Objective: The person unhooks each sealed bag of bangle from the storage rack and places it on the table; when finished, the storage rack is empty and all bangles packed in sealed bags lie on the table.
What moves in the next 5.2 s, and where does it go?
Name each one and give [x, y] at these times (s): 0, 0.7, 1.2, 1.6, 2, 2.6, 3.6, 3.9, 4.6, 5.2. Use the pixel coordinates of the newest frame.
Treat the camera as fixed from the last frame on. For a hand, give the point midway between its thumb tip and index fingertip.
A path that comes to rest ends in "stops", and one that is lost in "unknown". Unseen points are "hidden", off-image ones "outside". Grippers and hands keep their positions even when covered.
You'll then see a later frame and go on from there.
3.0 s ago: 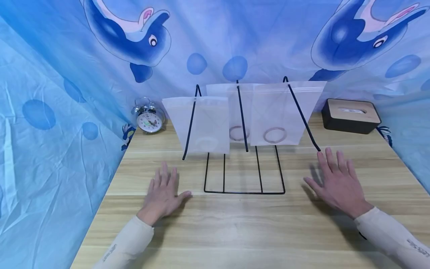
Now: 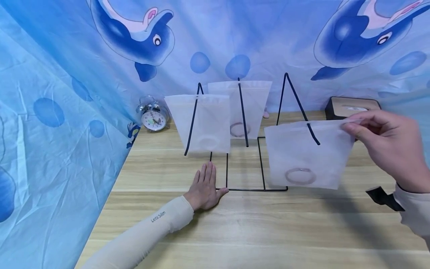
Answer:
sealed bag with pinkish-brown bangle: [309, 154] [314, 176] [318, 190] [322, 180] [321, 167] [319, 165] [307, 174] stops
sealed bag with dark purple bangle: [243, 109] [243, 109] [243, 109] [243, 109] [243, 109] [243, 109] [243, 109] [243, 109] [243, 110] [246, 122]
right hand: [344, 124] [362, 143] [361, 153] [353, 144] [340, 133] [334, 135] [324, 125] [298, 116] [260, 94] [266, 103]

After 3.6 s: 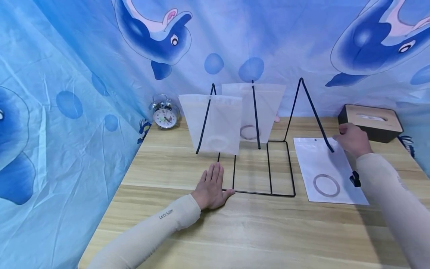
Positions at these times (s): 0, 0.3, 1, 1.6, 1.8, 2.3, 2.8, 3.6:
sealed bag with dark purple bangle: [255, 112] [255, 112] [256, 113] [258, 124] [256, 129] [256, 147] [260, 163] [284, 189]
right hand: [337, 132] [310, 122] [273, 97] [279, 107] [281, 113] [285, 128] [288, 141] [324, 166]

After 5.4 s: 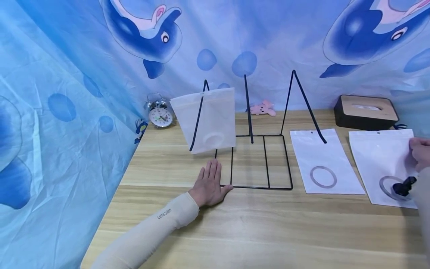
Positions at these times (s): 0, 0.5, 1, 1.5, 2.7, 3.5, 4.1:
sealed bag with white bangle: [208, 120] [208, 120] [208, 120] [208, 120] [208, 120] [208, 120] [220, 120]

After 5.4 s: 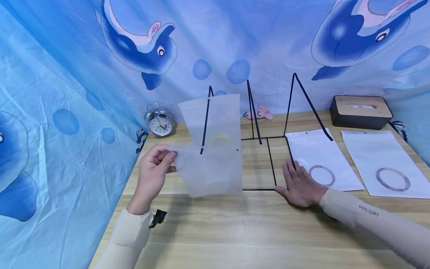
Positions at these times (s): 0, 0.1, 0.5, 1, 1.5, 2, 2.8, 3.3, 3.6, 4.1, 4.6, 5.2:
sealed bag with white bangle: [210, 170] [210, 177] [198, 203] [192, 196] [193, 183] [197, 166] [201, 155] stops
sealed bag with yellow bangle: [214, 121] [214, 121] [214, 121] [214, 121] [214, 121] [214, 121] [214, 121] [215, 121] [218, 121] [215, 123] [210, 143] [209, 163]
left hand: [171, 152] [169, 156] [167, 171] [169, 162] [172, 156] [177, 146] [175, 150] [174, 111] [184, 109] [186, 111] [181, 122] [175, 142]

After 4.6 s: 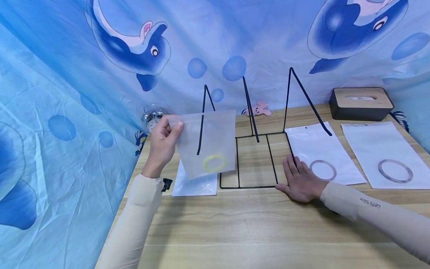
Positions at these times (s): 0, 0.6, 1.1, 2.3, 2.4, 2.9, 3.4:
sealed bag with yellow bangle: [206, 143] [205, 164] [202, 184] [151, 183] [151, 180] [158, 170] [162, 171]
left hand: [177, 122] [172, 144] [160, 162] [129, 151] [129, 148] [133, 145] unknown

